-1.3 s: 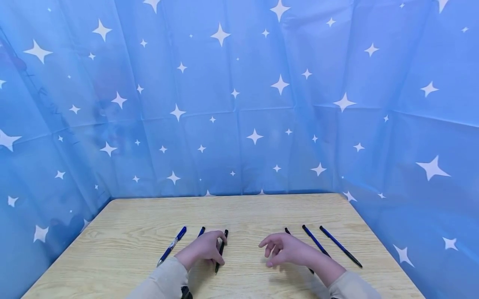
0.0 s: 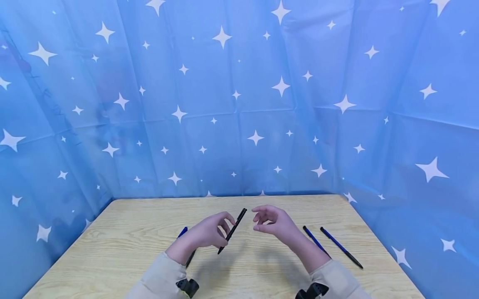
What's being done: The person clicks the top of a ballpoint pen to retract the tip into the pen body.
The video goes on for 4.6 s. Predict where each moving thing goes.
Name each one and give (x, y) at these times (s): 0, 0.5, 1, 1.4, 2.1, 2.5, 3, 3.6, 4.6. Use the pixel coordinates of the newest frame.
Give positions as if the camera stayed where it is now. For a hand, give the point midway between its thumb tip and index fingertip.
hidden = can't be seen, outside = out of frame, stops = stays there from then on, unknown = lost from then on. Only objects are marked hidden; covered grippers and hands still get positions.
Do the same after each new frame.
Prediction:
black ballpoint pen: (233, 231) (242, 220) (255, 221) (259, 224) (258, 228) (260, 227) (253, 221) (232, 226) (216, 243)
left hand: (237, 236) (249, 227) (262, 232) (267, 235) (266, 239) (268, 238) (261, 224) (242, 224) (225, 247)
right hand: (258, 219) (263, 201) (265, 198) (266, 199) (268, 203) (269, 201) (279, 197) (278, 212) (274, 254)

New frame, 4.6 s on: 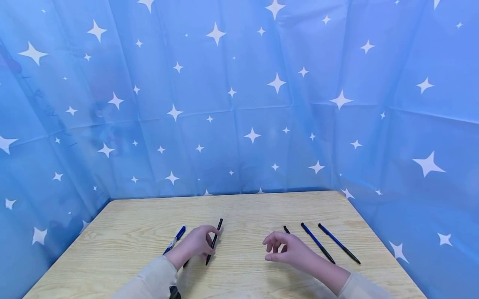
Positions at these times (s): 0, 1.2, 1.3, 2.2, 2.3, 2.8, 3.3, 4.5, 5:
slim blue pen with black grip: (193, 246) (193, 246) (193, 246) (193, 246) (193, 247) (194, 249) (205, 242) (241, 221) (249, 221)
left hand: (223, 245) (211, 248) (210, 248) (201, 253) (201, 252) (200, 256) (207, 250) (246, 231) (256, 231)
right hand: (271, 252) (256, 249) (253, 248) (245, 250) (246, 249) (246, 244) (246, 237) (256, 200) (260, 198)

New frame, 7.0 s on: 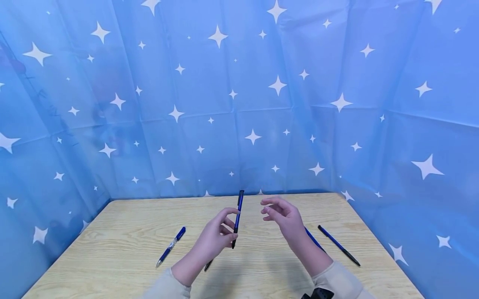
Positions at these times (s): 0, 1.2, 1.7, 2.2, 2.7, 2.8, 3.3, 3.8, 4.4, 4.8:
slim blue pen with black grip: (237, 219) (203, 235) (198, 242) (196, 245) stops
blue and white retractable pen: (171, 247) (171, 247) (171, 247) (171, 247) (171, 247) (171, 247) (171, 247) (172, 246) (175, 245) (187, 241)
left hand: (245, 224) (210, 240) (203, 247) (199, 250) (193, 243) (191, 242) (184, 246) (180, 252) (181, 251) (190, 248)
right hand: (269, 205) (269, 243) (268, 245) (267, 248) (259, 241) (257, 241) (251, 241) (253, 243) (254, 237) (255, 228)

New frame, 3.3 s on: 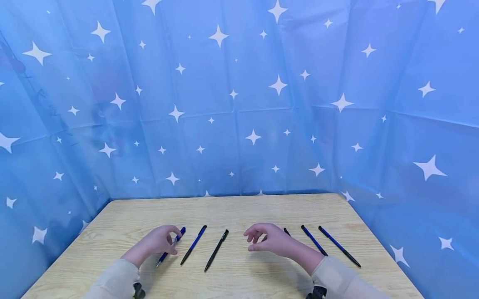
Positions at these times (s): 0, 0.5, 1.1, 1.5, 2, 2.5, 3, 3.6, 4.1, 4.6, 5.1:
blue and white retractable pen: (171, 247) (171, 246) (174, 245) (187, 241) (209, 231) (230, 225) (247, 230) (252, 229) (252, 227) stops
left hand: (184, 246) (180, 252) (181, 252) (190, 248) (210, 238) (235, 231) (254, 236) (260, 235) stops
right hand: (251, 242) (253, 244) (254, 238) (255, 229) (255, 222) (257, 215) (259, 209) (257, 203) (257, 201) (258, 201) (259, 197)

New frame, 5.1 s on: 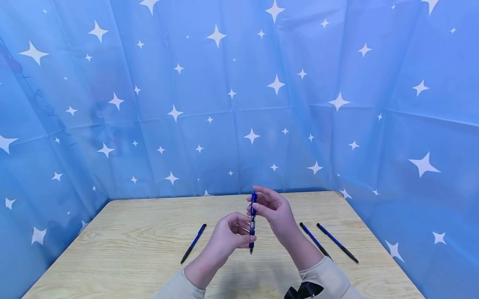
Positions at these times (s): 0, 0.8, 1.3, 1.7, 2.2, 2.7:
blue and white retractable pen: (253, 223) (215, 219) (195, 223) (184, 225) (176, 237) (168, 239)
left hand: (260, 230) (225, 221) (205, 225) (193, 231) (179, 247) (172, 249)
right hand: (258, 196) (265, 202) (268, 215) (271, 236) (277, 241) (281, 244)

